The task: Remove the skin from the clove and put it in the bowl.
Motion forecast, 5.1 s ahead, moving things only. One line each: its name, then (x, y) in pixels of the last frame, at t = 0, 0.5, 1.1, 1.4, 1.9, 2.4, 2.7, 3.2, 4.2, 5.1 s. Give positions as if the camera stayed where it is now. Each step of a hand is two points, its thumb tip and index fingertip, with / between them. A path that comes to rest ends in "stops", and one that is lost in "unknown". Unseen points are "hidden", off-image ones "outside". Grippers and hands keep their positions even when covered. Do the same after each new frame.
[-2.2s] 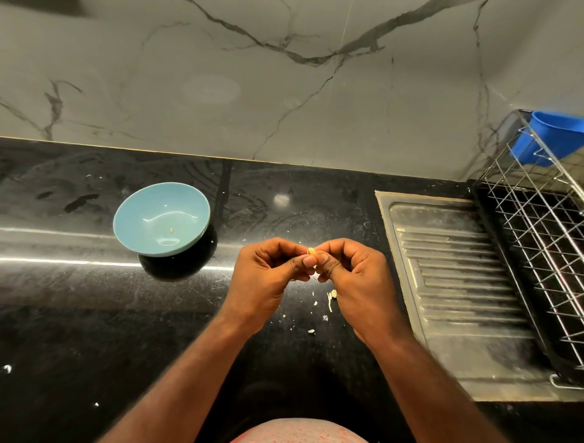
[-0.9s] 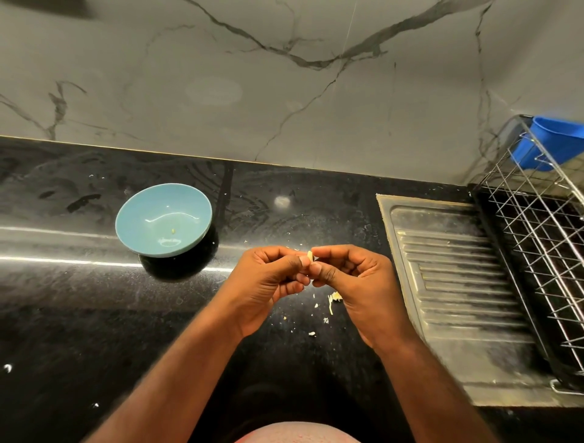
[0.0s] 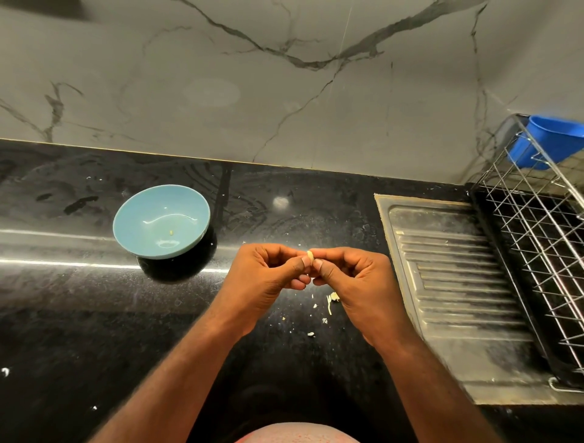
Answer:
small garlic clove: (310, 255) (311, 253) (315, 253) (315, 255) (318, 254) (307, 252) (308, 254) (305, 256) (311, 255) (322, 257)
left hand: (309, 261)/(311, 259) (308, 263)/(313, 254) (312, 262)/(315, 250) (309, 263)/(315, 252) (314, 262)/(318, 251) (309, 261)/(309, 254) (303, 255)/(310, 254) (303, 257)/(305, 256) (300, 260)/(298, 266) (316, 260)/(318, 259)
right hand: (312, 262)/(309, 250) (311, 256)/(310, 258) (321, 252)/(315, 256) (320, 252)/(315, 257) (318, 253)/(317, 259) (308, 262)/(307, 248) (309, 260)/(308, 249) (307, 264)/(305, 252) (314, 259)/(309, 251) (327, 262)/(322, 255)

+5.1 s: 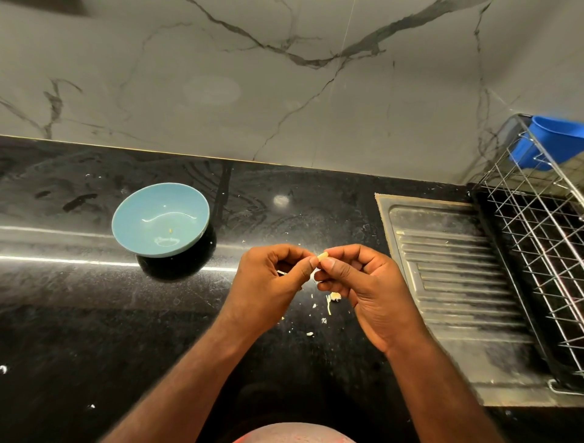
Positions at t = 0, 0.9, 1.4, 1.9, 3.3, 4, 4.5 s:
small garlic clove: (322, 257) (314, 265) (315, 264) (312, 267) (314, 267) (322, 263) (322, 260)
left hand: (316, 260)/(318, 259) (311, 269)/(311, 270) (314, 267)/(313, 268) (310, 269)/(309, 271) (312, 267)/(312, 271) (316, 263)/(316, 258) (323, 265)/(324, 262)
right hand: (327, 262)/(322, 255) (319, 267)/(315, 263) (320, 268)/(316, 262) (318, 269)/(314, 263) (315, 274)/(314, 267) (331, 265)/(323, 260) (328, 260)/(321, 255)

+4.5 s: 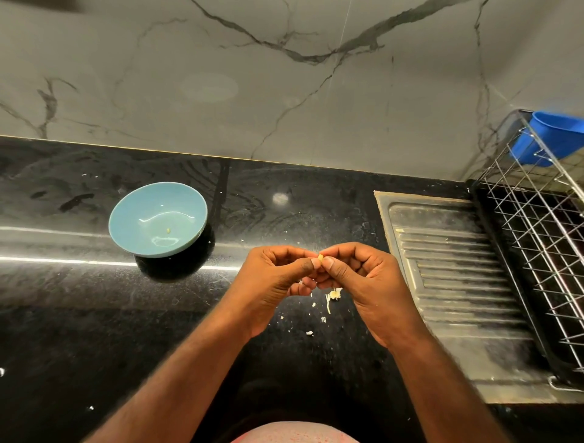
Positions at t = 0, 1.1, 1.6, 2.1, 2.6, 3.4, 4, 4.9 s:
small garlic clove: (320, 259) (323, 257) (322, 255) (316, 257) (317, 256) (329, 257) (324, 263) (333, 270)
left hand: (321, 265)/(323, 261) (320, 261)/(324, 261) (322, 258)/(321, 264) (318, 263)/(320, 262) (317, 259)/(316, 263) (312, 258)/(310, 274) (322, 265)/(325, 269) (333, 269)/(334, 276)
right hand: (326, 260)/(320, 254) (329, 258)/(323, 253) (324, 260)/(322, 253) (318, 262)/(317, 256) (320, 260)/(318, 250) (332, 259)/(326, 251) (327, 271)/(324, 259) (332, 272)/(327, 263)

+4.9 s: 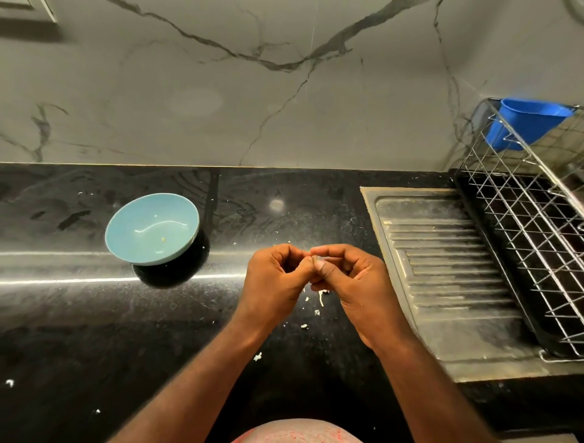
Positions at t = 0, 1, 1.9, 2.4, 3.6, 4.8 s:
small garlic clove: (316, 259) (327, 258) (293, 247) (328, 245) (326, 247) (332, 249)
left hand: (316, 259)/(317, 265) (316, 259)/(317, 254) (296, 247)/(291, 255) (320, 246)/(325, 243) (324, 244)/(328, 243) (329, 252)/(330, 255)
right hand: (315, 262)/(309, 254) (331, 256)/(327, 249) (295, 246)/(293, 237) (337, 241)/(333, 238) (333, 244)/(329, 241) (335, 249)/(333, 240)

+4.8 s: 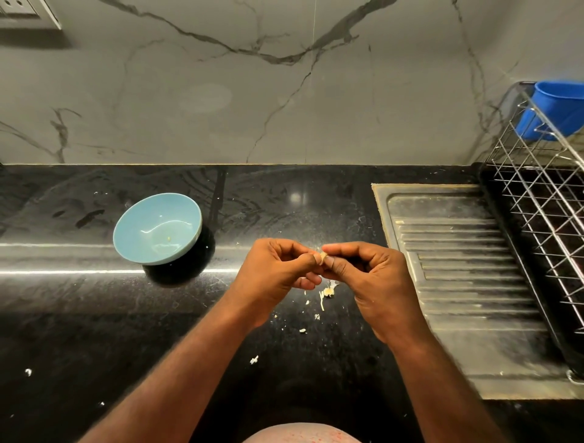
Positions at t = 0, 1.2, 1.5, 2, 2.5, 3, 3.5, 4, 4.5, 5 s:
small garlic clove: (322, 257) (322, 261) (325, 260) (320, 260) (319, 263) (323, 259) (318, 263) (315, 262) (311, 262) (309, 261)
left hand: (320, 259)/(321, 263) (314, 262)/(316, 268) (303, 260)/(309, 269) (322, 263)/(323, 266) (318, 262)/(318, 267) (309, 263)/(312, 251) (313, 263)/(308, 248) (306, 261)/(301, 245) (313, 264)/(299, 245) (311, 266)/(298, 250)
right hand: (325, 258)/(323, 248) (325, 261)/(326, 253) (330, 260)/(328, 248) (322, 263)/(322, 257) (319, 263)/(320, 256) (325, 262)/(327, 249) (324, 263)/(327, 249) (318, 263)/(319, 254) (313, 266)/(317, 254) (307, 267)/(313, 258)

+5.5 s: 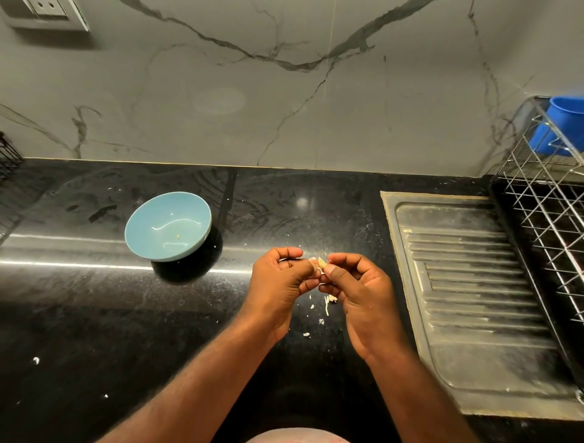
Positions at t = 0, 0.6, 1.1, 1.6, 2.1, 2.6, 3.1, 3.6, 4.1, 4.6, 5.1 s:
small garlic clove: (322, 263) (318, 265) (304, 262) (297, 266) (207, 228) (202, 237) (259, 279) (256, 290) (256, 290) (249, 286) (182, 235)
left hand: (316, 268)/(303, 251) (311, 282)/(305, 287) (312, 268)/(311, 272) (294, 270)/(297, 276) (239, 268)/(244, 290) (225, 270)/(235, 287) (257, 277)/(270, 274) (244, 265)/(265, 273) (246, 276)/(255, 291) (234, 280)/(243, 279) (238, 289)/(244, 279)
right hand: (327, 265)/(327, 258) (326, 265)/(317, 262) (316, 267)/(313, 262) (307, 275)/(308, 264) (227, 235)/(231, 240) (226, 246)/(229, 245) (282, 275)/(282, 278) (305, 282)/(319, 289) (309, 269)/(314, 274) (263, 292)/(263, 291) (209, 229)/(199, 221)

